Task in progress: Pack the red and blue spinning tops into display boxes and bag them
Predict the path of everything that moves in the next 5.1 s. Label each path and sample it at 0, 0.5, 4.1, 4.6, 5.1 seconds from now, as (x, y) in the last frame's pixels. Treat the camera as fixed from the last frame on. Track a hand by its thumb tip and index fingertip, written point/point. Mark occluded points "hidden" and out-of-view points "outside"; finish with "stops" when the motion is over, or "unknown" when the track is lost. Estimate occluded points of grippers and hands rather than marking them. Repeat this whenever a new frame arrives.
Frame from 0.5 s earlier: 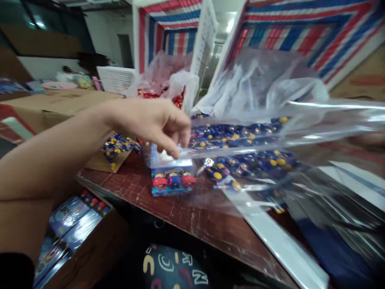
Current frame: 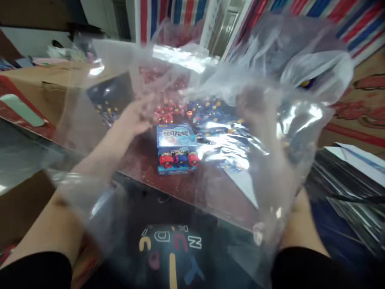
filled blue display box: (177, 149) (177, 149) hidden (183, 141) (181, 133)
clear plastic bag: (211, 179) (186, 201) hidden (179, 145) (178, 138)

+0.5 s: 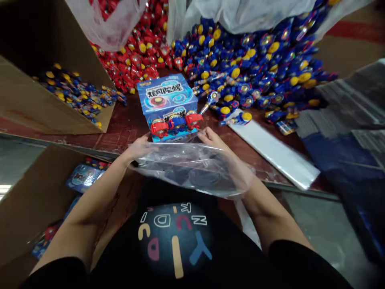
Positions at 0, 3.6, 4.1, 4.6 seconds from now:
filled blue display box: (170, 108) hidden (171, 95) (166, 85)
clear plastic bag: (189, 169) hidden (167, 102) (165, 95)

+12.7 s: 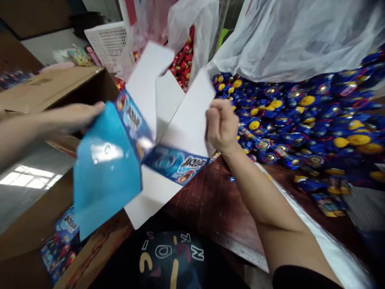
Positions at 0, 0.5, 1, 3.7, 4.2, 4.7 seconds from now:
folding display box with white and turquoise interior: (153, 144) (150, 176) (157, 177) (154, 143) (157, 134) (165, 142)
right hand: (205, 111)/(195, 109) (141, 182)/(147, 186) (210, 142)/(216, 117) (185, 176)/(193, 157) (173, 153)/(177, 152) (171, 156)/(170, 144)

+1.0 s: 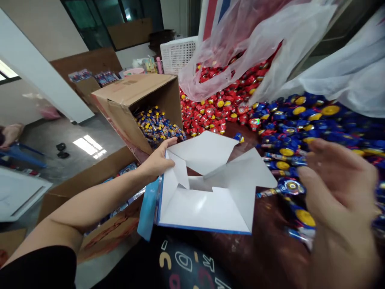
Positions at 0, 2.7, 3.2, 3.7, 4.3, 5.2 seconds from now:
folding display box with white and turquoise interior: (205, 189) (205, 153) (211, 150) (210, 161) (201, 159) hidden
right hand: (289, 175)/(315, 148) (234, 200)/(245, 181) (220, 168)/(221, 168) (213, 170)/(215, 157) (207, 152)/(204, 150) (186, 125)/(185, 123)

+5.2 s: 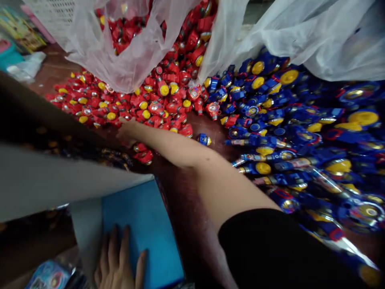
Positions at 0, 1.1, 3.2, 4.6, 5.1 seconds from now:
folding display box with white and turquoise interior: hidden (171, 182) (171, 182) (171, 182) (174, 189)
red spinning top launcher: hidden (238, 242) outside outside (156, 196)
candy tube with yellow cap: hidden hidden hidden outside (137, 204)
right hand: (125, 146)/(122, 142) (225, 255)/(221, 227) outside outside (151, 198)/(150, 191)

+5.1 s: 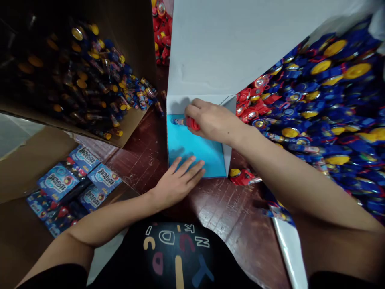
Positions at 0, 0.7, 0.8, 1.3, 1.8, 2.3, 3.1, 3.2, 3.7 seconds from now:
red spinning top launcher: (192, 124) (180, 111) stops
red spinning top launcher: hidden hidden hidden (263, 190) (214, 199) (219, 145) (171, 130) (175, 128) (178, 130)
candy tube with yellow cap: hidden hidden hidden (185, 181) (185, 196) (191, 140) hidden hidden hidden
red spinning top launcher: hidden hidden hidden hidden hidden hidden (261, 137) (261, 137) (250, 146)
left hand: (192, 183)/(201, 172) (136, 128)/(121, 139) (135, 130)/(121, 140) (190, 186)/(193, 179) (191, 203)/(192, 197) (188, 185)/(161, 137) (148, 104)/(140, 90) (147, 104)/(139, 89) (143, 140)/(141, 134)
right hand: (189, 123)/(187, 119) (199, 109)/(200, 88) (228, 132)/(234, 112) (252, 204)/(273, 181) (206, 211)/(207, 196) (206, 155)/(209, 141) (181, 133)/(174, 125) (199, 132)/(192, 117) (236, 157)/(247, 139)

